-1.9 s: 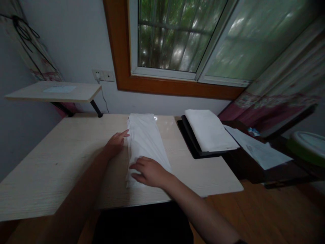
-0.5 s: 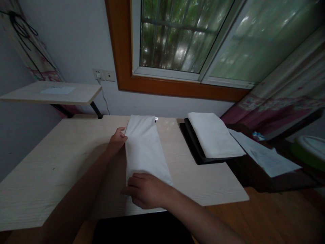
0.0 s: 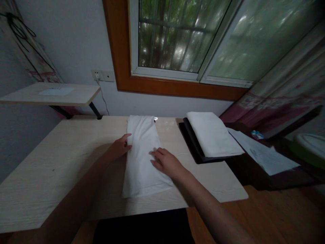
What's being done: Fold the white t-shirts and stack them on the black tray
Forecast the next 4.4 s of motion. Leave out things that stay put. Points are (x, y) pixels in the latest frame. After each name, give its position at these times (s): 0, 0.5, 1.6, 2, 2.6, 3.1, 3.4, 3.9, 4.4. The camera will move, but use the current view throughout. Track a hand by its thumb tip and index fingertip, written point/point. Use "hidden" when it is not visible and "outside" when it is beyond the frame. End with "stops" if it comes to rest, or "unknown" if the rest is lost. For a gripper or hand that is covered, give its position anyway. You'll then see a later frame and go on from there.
white t-shirt: (143, 155) (145, 156) (145, 157) (146, 158) (146, 156) (146, 158) (146, 159) (146, 161) (146, 162)
left hand: (130, 146)/(131, 135) (130, 155)/(131, 141) (141, 154)/(143, 145) (138, 171)/(143, 159) (155, 182)/(163, 172) (157, 200)/(170, 190) (155, 192)/(166, 183) (135, 149)/(138, 141) (134, 150)/(138, 142)
right hand: (154, 162)/(150, 156) (167, 189)/(165, 169) (147, 147)/(148, 138) (159, 147)/(160, 139) (163, 147)/(160, 141) (165, 146)/(161, 141) (162, 149)/(159, 143) (156, 143)/(152, 136) (147, 136)/(150, 129)

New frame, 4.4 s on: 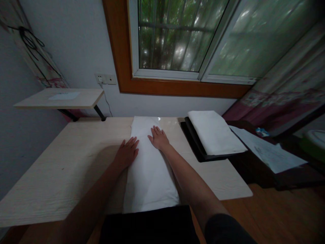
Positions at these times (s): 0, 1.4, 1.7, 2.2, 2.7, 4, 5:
white t-shirt: (149, 161) (147, 163) (147, 163) (148, 163) (147, 168) stops
left hand: (137, 150)/(140, 142) (135, 150)/(139, 142) (135, 150)/(137, 142) (134, 149)/(136, 144) (136, 150)/(139, 147) (135, 149)/(135, 141) (142, 134)/(142, 127)
right hand: (149, 136)/(152, 129) (154, 152)/(152, 143) (140, 143)/(141, 135) (154, 136)/(156, 128) (155, 150)/(156, 140) (158, 136)/(156, 130) (158, 153)/(155, 143)

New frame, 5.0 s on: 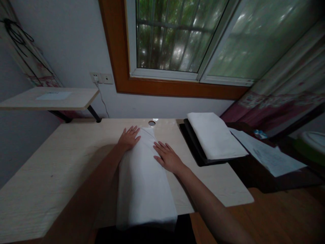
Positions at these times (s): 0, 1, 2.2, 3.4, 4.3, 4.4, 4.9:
left hand: (139, 137)/(140, 129) (136, 136)/(138, 130) (120, 170)/(128, 165) (126, 142)/(126, 134) (132, 147)/(133, 141) (131, 149)/(134, 142) (127, 159)/(130, 150)
right hand: (156, 157)/(153, 147) (152, 134)/(152, 127) (159, 164)/(154, 154) (153, 142)/(150, 137) (157, 147)/(154, 141) (157, 152)/(154, 145) (158, 163)/(155, 152)

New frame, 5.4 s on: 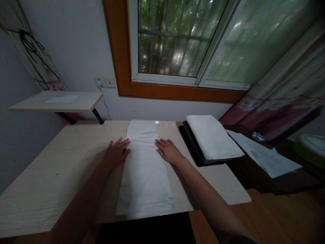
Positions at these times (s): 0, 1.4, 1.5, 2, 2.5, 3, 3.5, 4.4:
left hand: (129, 150)/(131, 142) (124, 153)/(129, 146) (124, 153)/(128, 146) (123, 153)/(128, 147) stops
right hand: (158, 150)/(154, 144) (163, 160)/(161, 151) (164, 160)/(161, 151) (163, 160)/(161, 151) (163, 160)/(162, 152) (164, 160)/(162, 153) stops

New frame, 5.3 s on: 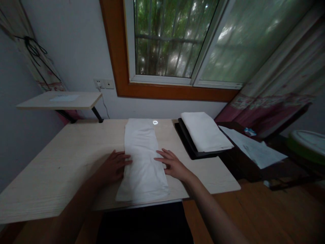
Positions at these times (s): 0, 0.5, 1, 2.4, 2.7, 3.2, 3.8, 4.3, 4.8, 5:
left hand: (122, 170)/(132, 163) (122, 170)/(133, 168) (122, 172)/(133, 172) (126, 165)/(127, 155) (124, 149)/(123, 143) (125, 147)/(123, 148) (125, 145)/(123, 146) (123, 145)/(121, 144) (119, 145)/(122, 144) (131, 150)/(136, 144)
right hand: (161, 170)/(156, 160) (162, 170)/(157, 169) (163, 170)/(159, 170) (161, 173)/(155, 168) (158, 150)/(158, 145) (158, 149)/(156, 146) (157, 149)/(155, 145) (157, 149)/(155, 145) (158, 149)/(155, 144) (159, 148)/(155, 144)

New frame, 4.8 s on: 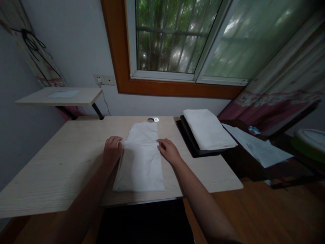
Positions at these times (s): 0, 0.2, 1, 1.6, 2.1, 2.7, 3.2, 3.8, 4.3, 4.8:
white t-shirt: (141, 157) (141, 157) (140, 156) (140, 157) (140, 157) (142, 166) (142, 166) (142, 169) stops
left hand: (119, 143)/(123, 141) (131, 147)/(137, 142) (134, 152)/(135, 142) (115, 147)/(117, 140) (125, 153)/(128, 144) (123, 151)/(124, 149) (123, 153)/(126, 146) (123, 153)/(127, 147) (125, 154)/(124, 145) (123, 156)/(124, 148)
right hand: (159, 146)/(157, 142) (160, 146)/(156, 141) (142, 158)/(144, 145) (160, 148)/(158, 142) (156, 154)/(154, 145) (157, 155)/(154, 148) (157, 155)/(154, 147) (157, 155)/(154, 149) (157, 156)/(158, 152) (156, 156)/(154, 150)

